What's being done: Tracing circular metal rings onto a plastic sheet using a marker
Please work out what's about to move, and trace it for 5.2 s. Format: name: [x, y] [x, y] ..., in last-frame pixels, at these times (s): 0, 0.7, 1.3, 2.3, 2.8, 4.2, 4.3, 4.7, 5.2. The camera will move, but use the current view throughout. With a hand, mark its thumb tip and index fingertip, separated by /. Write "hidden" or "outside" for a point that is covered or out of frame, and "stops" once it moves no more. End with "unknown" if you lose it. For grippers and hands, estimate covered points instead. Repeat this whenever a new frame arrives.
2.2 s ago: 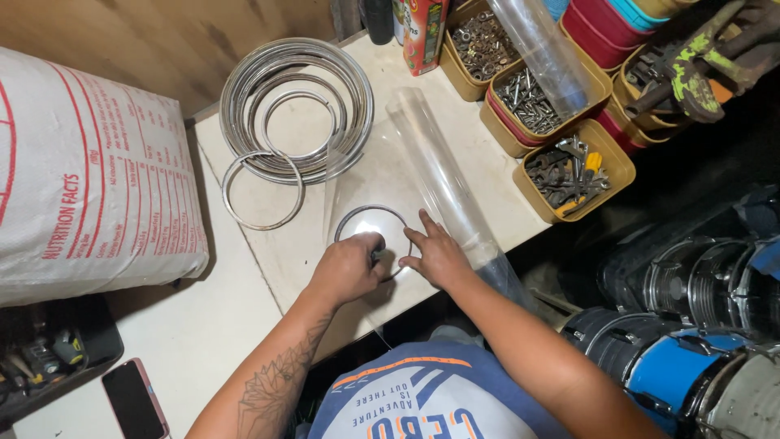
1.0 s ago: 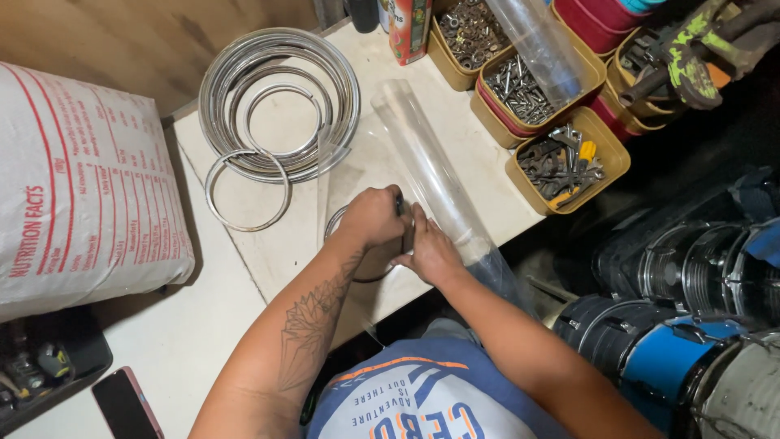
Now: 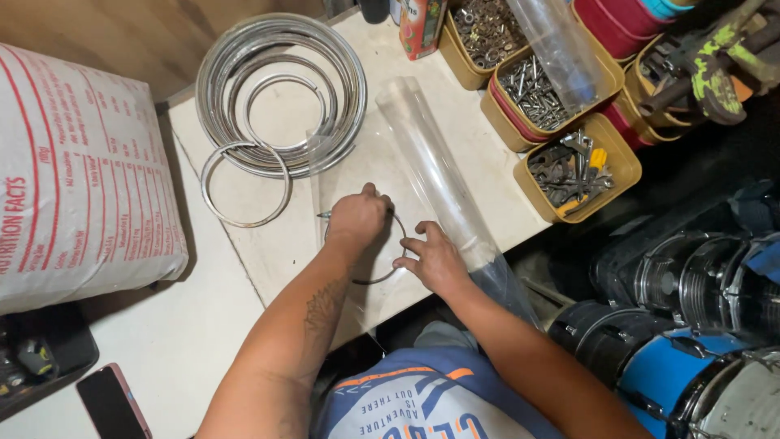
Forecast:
green marker with black cap: [329, 215] [331, 213] [331, 213] [268, 253] [224, 281] [285, 300] [286, 297] [303, 266] [358, 224]
left hand: [378, 211]/[384, 209] [377, 208]/[379, 208] [376, 207]/[378, 208] [422, 241]/[425, 208] [193, 250]/[222, 272] [280, 279]/[287, 297] [286, 279]/[288, 292] [328, 262]/[316, 256] [366, 235]/[358, 219]
right hand: [396, 264]/[403, 243] [396, 266]/[402, 246] [397, 264]/[404, 243] [411, 254]/[415, 239] [397, 259]/[403, 243] stops

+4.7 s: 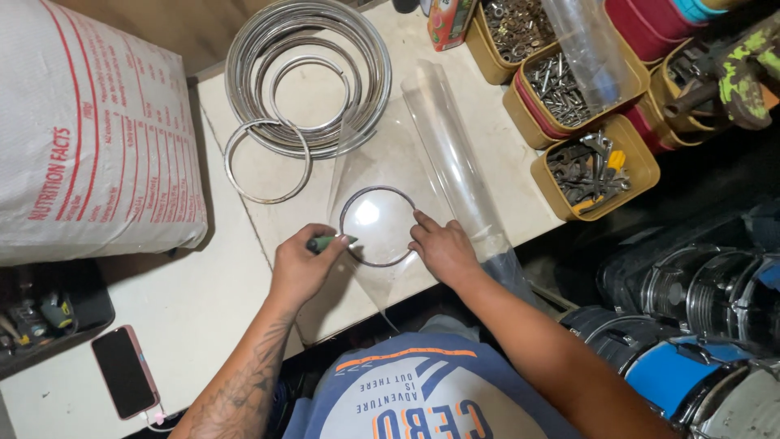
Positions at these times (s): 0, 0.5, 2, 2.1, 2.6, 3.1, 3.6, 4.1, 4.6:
green marker with black cap: [322, 243] [377, 206] [393, 193] [400, 194] [430, 197] [436, 206] [425, 180] [385, 195] [369, 222]
left hand: [346, 240]/[334, 234] [385, 217]/[377, 201] [402, 206]/[398, 191] [407, 207]/[402, 192] [435, 213]/[427, 200] [434, 219]/[430, 205] [426, 196]/[419, 181] [396, 205]/[388, 193] [378, 233]/[371, 220]
right hand: [410, 244]/[416, 237] [412, 245]/[418, 225] [410, 248]/[418, 238] [408, 252]/[419, 238] [400, 271]/[421, 265] [400, 270]/[420, 268] [396, 271]/[423, 239] [397, 267]/[421, 239] [398, 261]/[423, 242]

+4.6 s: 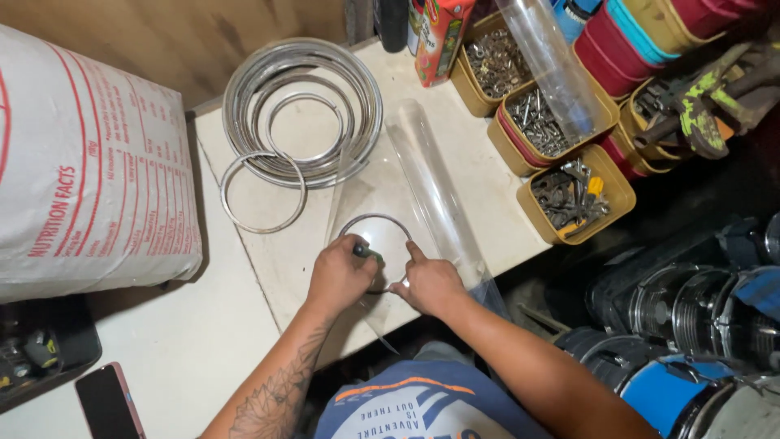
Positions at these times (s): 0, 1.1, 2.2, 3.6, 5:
green marker with black cap: [363, 250] [413, 265] [355, 292] [386, 290] hidden
left hand: [372, 261]/[366, 248] [412, 294]/[418, 276] [361, 312]/[354, 287] [385, 301]/[376, 297] [376, 305]/[392, 338]
right hand: [392, 288]/[416, 268] [426, 259]/[412, 242] [429, 260]/[413, 240] [441, 209]/[415, 228] [394, 314]/[380, 290]

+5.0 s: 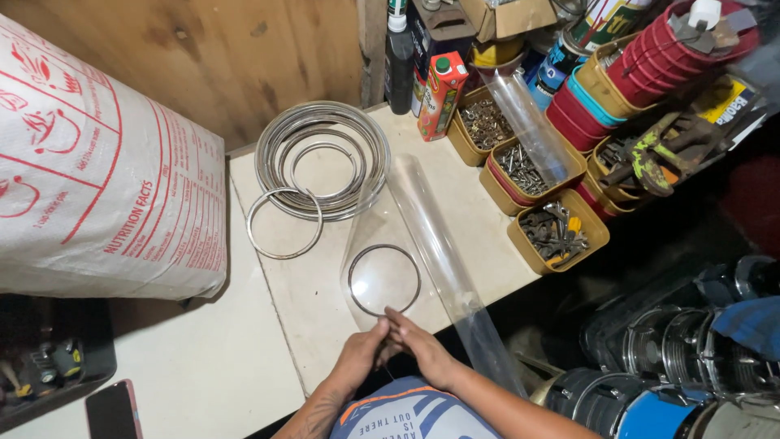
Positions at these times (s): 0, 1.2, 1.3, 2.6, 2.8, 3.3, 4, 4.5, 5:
green marker with black cap: hidden [499, 225] [536, 205] [565, 218] stops
small dark metal ring: [384, 280] [384, 280] [384, 280] [384, 280] [384, 280] [387, 281] [326, 309] stops
clear plastic sheet: [411, 256] [412, 265] [413, 264] [408, 257] [411, 258] [412, 258] [417, 258] [403, 262] [387, 274]
left hand: [387, 318]/[401, 352] [378, 320]/[376, 326] [379, 326]/[375, 328] [374, 312]/[371, 309] [376, 309]/[372, 305] [389, 328]/[384, 291] [388, 331]/[352, 280] [358, 347]/[323, 295] [327, 363]/[295, 307]
right hand: [402, 329]/[388, 311] [520, 241]/[525, 229] [541, 230]/[550, 224] [449, 299]/[450, 291] [407, 332]/[405, 317] [406, 332]/[403, 307] [417, 319]/[428, 279] [450, 298]/[457, 272] [463, 291]/[460, 274]

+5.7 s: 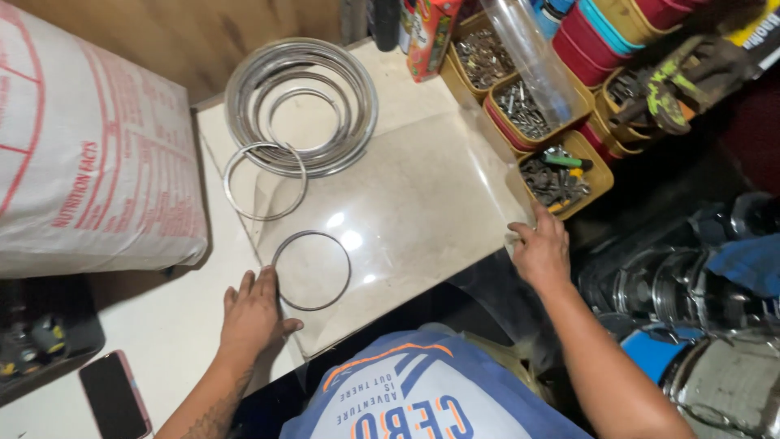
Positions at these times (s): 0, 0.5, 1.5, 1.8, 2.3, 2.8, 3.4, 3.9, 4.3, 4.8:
small dark metal ring: [311, 271] [311, 271] [311, 271] [311, 271] [311, 271] [311, 271] [311, 271] [370, 268] [376, 240] [351, 215]
clear plastic sheet: [396, 226] [403, 230] [416, 239] [416, 241] [413, 238] [412, 235] [400, 230] [401, 230] [403, 231] [390, 229]
left hand: [299, 325]/[269, 269] [301, 324]/[268, 268] [301, 326]/[270, 269] [300, 326]/[271, 272] [302, 329]/[272, 270] [300, 324]/[271, 267] [303, 324]/[278, 264] [356, 334]/[339, 272] [359, 343]/[349, 295] [371, 343]/[362, 305]
right hand: [518, 241]/[512, 230] [543, 247]/[542, 218] [618, 269]/[573, 215] [635, 252]/[589, 211] [608, 250]/[591, 209] [592, 251]/[579, 206] [500, 265]/[487, 241] [392, 306]/[390, 260] [402, 272]/[410, 252] [378, 249]/[383, 219]

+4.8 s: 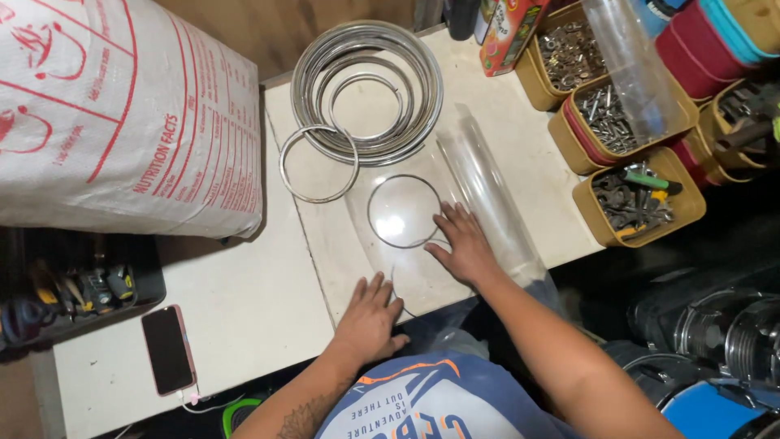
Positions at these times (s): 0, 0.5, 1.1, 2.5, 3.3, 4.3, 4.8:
small dark metal ring: [405, 211] [403, 216] [372, 207] [347, 198] [413, 234] [378, 246] [377, 262]
clear plastic sheet: [441, 229] [442, 234] [439, 239] [421, 232] [427, 227] [437, 240] [448, 250]
left hand: [406, 341]/[402, 302] [406, 289]/[396, 257] [376, 282]/[353, 243] [344, 262]/[329, 234] [405, 308]/[400, 266] [382, 314]/[352, 270] [377, 312]/[355, 291]
right hand: [425, 247]/[435, 217] [431, 254]/[435, 220] [506, 271]/[504, 233] [474, 299]/[495, 253] [464, 305]/[485, 265] [574, 284]/[576, 248] [631, 289]/[638, 266]

